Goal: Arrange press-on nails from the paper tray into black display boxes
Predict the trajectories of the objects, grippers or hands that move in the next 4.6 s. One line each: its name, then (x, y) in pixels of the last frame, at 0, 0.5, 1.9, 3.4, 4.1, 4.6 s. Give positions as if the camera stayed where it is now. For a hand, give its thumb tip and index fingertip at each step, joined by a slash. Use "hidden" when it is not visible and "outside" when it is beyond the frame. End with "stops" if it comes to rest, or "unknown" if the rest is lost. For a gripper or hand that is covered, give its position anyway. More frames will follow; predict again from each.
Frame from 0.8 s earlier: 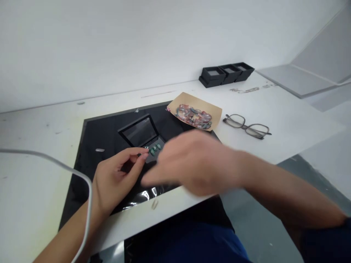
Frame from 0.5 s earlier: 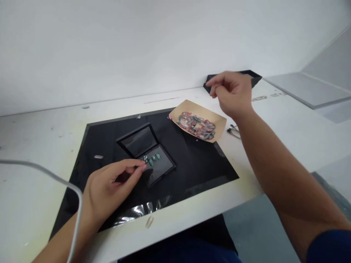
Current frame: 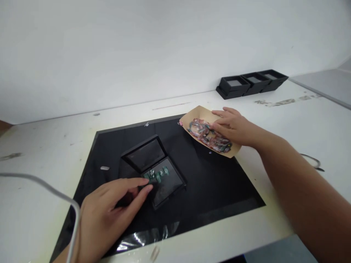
left hand: (148, 189)/(145, 182) (150, 190)/(147, 182) (149, 192)/(148, 190) (128, 202)/(154, 192) (130, 199)/(145, 204) (117, 188)/(143, 189)
right hand: (210, 128)/(210, 132) (212, 130)/(216, 127) (209, 130)/(200, 123) (213, 130)/(212, 126) (221, 128)/(210, 127) (214, 131)/(210, 128)

